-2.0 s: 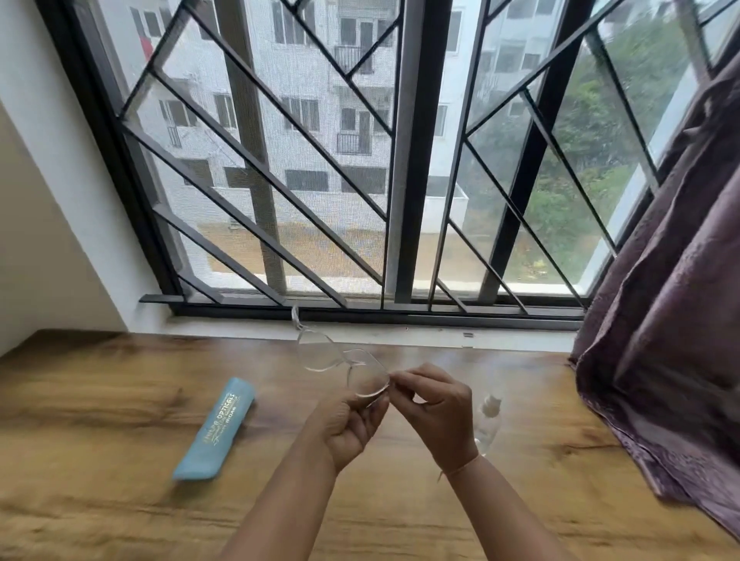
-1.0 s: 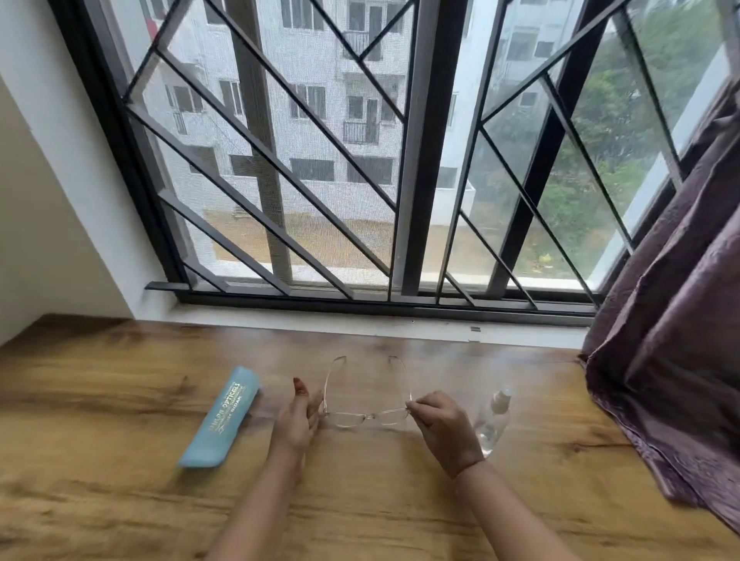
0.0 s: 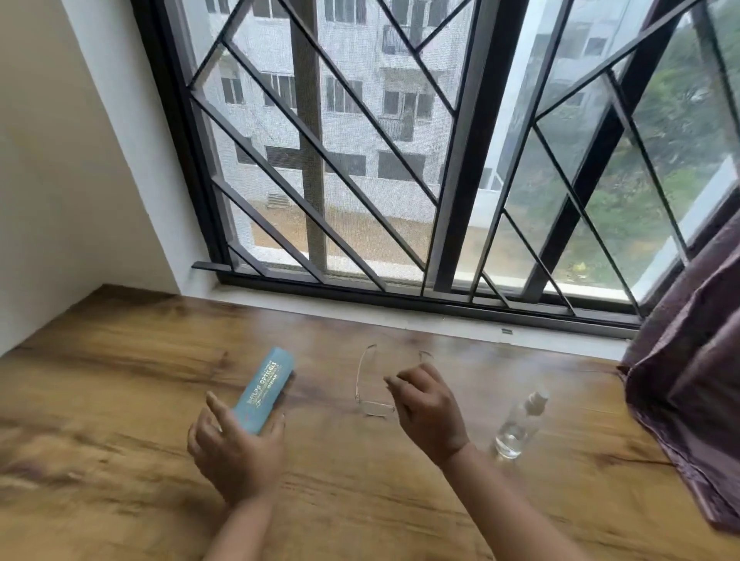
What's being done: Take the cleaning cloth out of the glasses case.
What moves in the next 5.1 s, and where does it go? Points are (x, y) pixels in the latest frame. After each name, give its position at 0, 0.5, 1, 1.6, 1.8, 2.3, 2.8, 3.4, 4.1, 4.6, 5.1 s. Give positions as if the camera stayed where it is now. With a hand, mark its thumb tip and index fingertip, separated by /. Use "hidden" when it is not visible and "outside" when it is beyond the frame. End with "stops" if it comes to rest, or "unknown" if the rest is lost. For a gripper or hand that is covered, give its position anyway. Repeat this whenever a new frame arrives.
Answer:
light blue glasses case: (261, 393) (256, 393) (271, 387) (267, 392) (268, 391) (268, 382) stops
pale green cleaning cloth: hidden hidden hidden (272, 387) (272, 387) (272, 387) (275, 381) (298, 373) (384, 396) (398, 400) (400, 407)
left hand: (282, 418)/(217, 401) (274, 430)/(194, 402) (279, 417)/(206, 389) (288, 424)/(223, 399) (290, 427)/(244, 408) (285, 424)/(244, 407) (271, 421)/(244, 409) (288, 427)/(247, 409) (292, 413)/(253, 408) (398, 399)/(400, 396) (383, 396)/(386, 393)
right hand: (396, 381)/(392, 383) (293, 405)/(279, 381) (287, 374)/(269, 357) (280, 358)/(269, 360) (275, 354)/(256, 357) (273, 386)/(280, 386) (266, 395)/(279, 394) (308, 369)/(309, 381) (392, 390)/(390, 397) (412, 388)/(409, 395) (419, 394)/(418, 394)

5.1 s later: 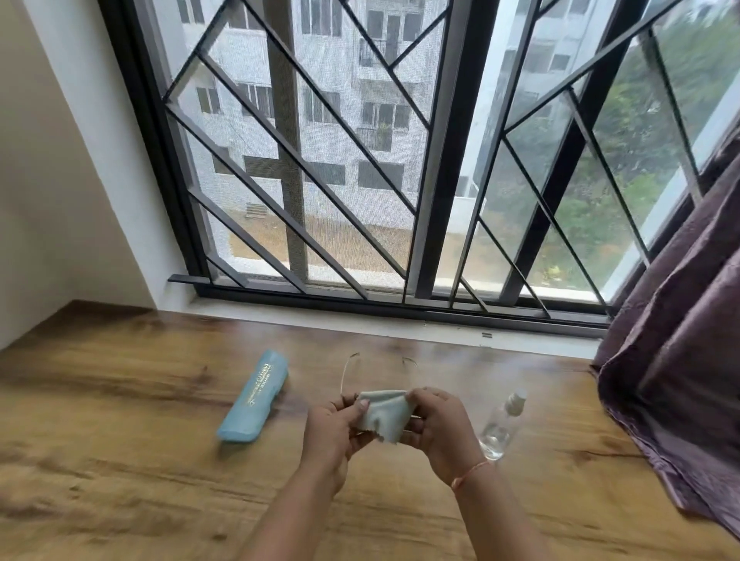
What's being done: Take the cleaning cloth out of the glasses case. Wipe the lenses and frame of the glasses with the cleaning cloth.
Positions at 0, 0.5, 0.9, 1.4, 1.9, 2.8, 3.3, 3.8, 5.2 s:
thin metal-framed glasses: (349, 370) (349, 370) (349, 370) (349, 370) (349, 370) (349, 370) (349, 370) (349, 370) (405, 356)
pale green cleaning cloth: (385, 414) (389, 414) (391, 419) (383, 390) (397, 389) (404, 419) (415, 435) (419, 438) (368, 399)
left hand: (368, 404)/(371, 401) (374, 397)/(381, 410) (379, 419)/(380, 416) (388, 390)/(392, 395) (375, 388)/(375, 387) (412, 404)/(407, 389) (428, 386)/(430, 389) (342, 388)/(358, 373) (349, 372)/(362, 365)
right hand: (404, 401)/(403, 401) (403, 394)/(405, 400) (407, 405)/(412, 407) (383, 394)/(379, 401) (423, 382)/(412, 389) (409, 384)/(402, 391) (410, 403)/(391, 402) (423, 424)/(404, 406) (357, 390)/(359, 375)

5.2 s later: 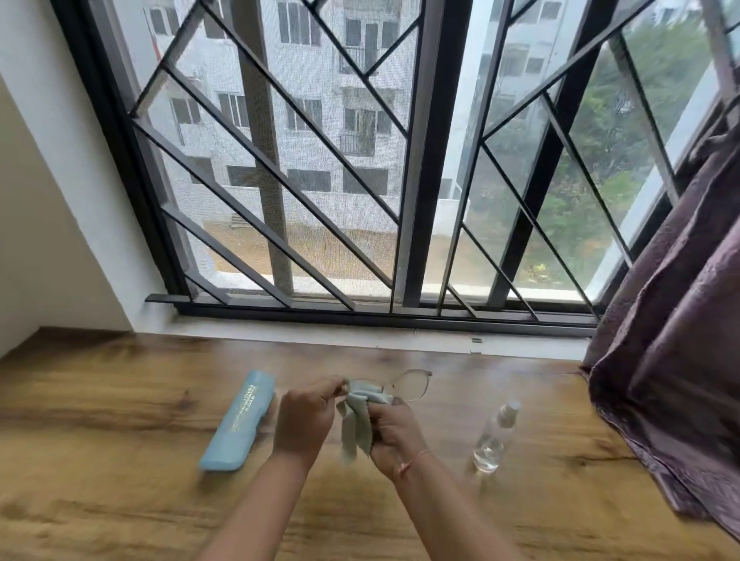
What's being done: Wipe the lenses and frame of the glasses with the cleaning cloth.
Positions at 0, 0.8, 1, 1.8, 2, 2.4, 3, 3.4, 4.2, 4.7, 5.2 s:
thin metal-framed glasses: (387, 386) (382, 373) (386, 376) (387, 368) (368, 365) (372, 367) (371, 381) (378, 379) (378, 382) (370, 376) (378, 381)
pale green cleaning cloth: (357, 419) (353, 402) (352, 397) (356, 402) (369, 409) (393, 407) (399, 420) (398, 391) (399, 378) (401, 371) (403, 373)
left hand: (336, 391)/(349, 383) (325, 377)/(339, 369) (335, 377)/(348, 374) (326, 374)/(341, 367) (315, 372)/(322, 360) (320, 375)/(325, 367) (314, 383)/(323, 374) (321, 389)/(329, 374) (326, 398)/(333, 385) (318, 391)/(324, 377) (331, 399)/(334, 385)
right hand: (345, 409)/(346, 393) (339, 403)/(338, 381) (345, 384)/(347, 375) (375, 358)/(356, 367) (392, 370)/(375, 379) (408, 399)/(402, 371) (404, 395)/(420, 379) (405, 376)/(400, 367) (398, 387)/(397, 370) (411, 370)/(402, 363) (410, 359)/(405, 358)

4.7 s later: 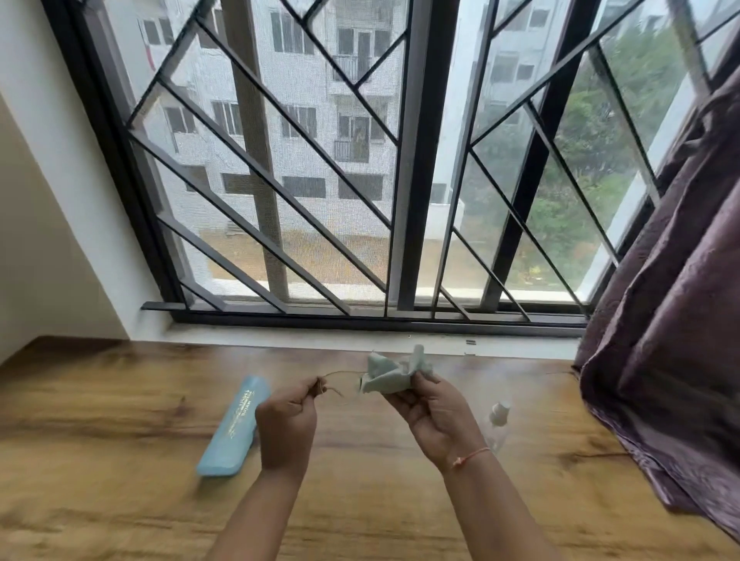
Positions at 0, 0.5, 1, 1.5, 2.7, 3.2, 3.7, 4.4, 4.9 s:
thin metal-framed glasses: (363, 377) (371, 382) (365, 384) (359, 370) (353, 379) (368, 401) (371, 404) (377, 372) (386, 390)
pale green cleaning cloth: (394, 372) (397, 375) (388, 386) (399, 376) (414, 406) (431, 399) (418, 418) (347, 370) (353, 383)
left hand: (314, 394)/(319, 380) (326, 402)/(329, 388) (314, 401)/(323, 385) (306, 394)/(313, 380) (341, 397)/(338, 368) (321, 389)/(328, 376) (323, 401)/(333, 392) (323, 385)/(328, 371) (325, 390)/(336, 374)
right hand: (405, 371)/(395, 365) (403, 361)/(398, 360) (378, 390)/(390, 372) (417, 369)/(408, 365) (412, 381)/(402, 388) (438, 382)/(419, 382) (427, 402)/(424, 399) (361, 410)/(334, 387) (359, 409)/(344, 411)

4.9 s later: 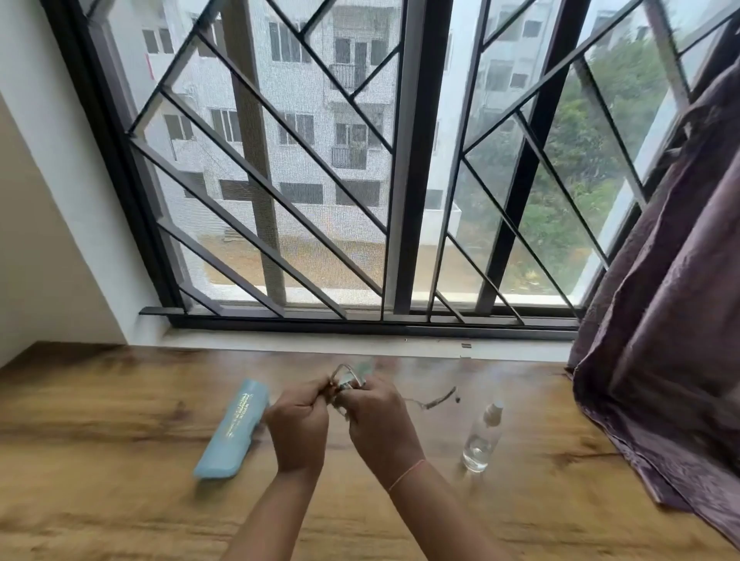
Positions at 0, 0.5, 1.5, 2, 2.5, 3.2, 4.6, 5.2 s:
thin metal-framed glasses: (382, 391) (376, 389) (371, 380) (363, 382) (368, 381) (368, 367) (357, 359) (347, 364)
pale green cleaning cloth: (349, 384) (341, 391) (391, 374) (396, 379) (398, 379) (400, 361) (398, 357) (363, 362)
left hand: (321, 392)/(332, 376) (312, 386)/(323, 370) (310, 379)/(319, 362) (303, 374)/(311, 354) (308, 377)/(317, 362) (337, 368)/(341, 362) (310, 364)/(324, 360) (322, 364)/(334, 363)
right hand: (355, 410)/(340, 412) (344, 408)/(340, 419) (385, 398)/(381, 401) (388, 409)/(382, 411) (400, 403)/(394, 404) (393, 371)/(399, 344) (413, 352)/(408, 344) (376, 361)/(371, 349)

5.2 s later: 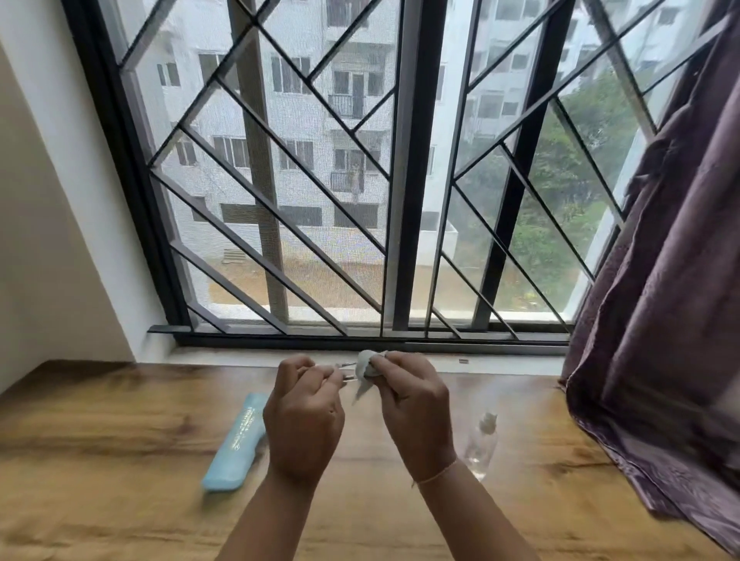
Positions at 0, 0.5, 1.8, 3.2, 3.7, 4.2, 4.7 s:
thin metal-framed glasses: (350, 372) (352, 372) (352, 373) (357, 411) (368, 396) (401, 374) (374, 411)
pale green cleaning cloth: (365, 370) (379, 378) (385, 382) (414, 408) (393, 390) (390, 395) (437, 367)
left hand: (327, 372)/(338, 372) (313, 372)/(325, 368) (304, 369)/(319, 365) (296, 388)/(311, 377) (351, 374)/(347, 369) (389, 407)/(384, 396) (341, 400)/(345, 400)
right hand: (377, 369)/(373, 358) (392, 370)/(385, 369) (401, 370)/(394, 364) (417, 406)/(413, 401) (390, 388)/(386, 386) (381, 398)/(380, 392) (439, 358)/(441, 354)

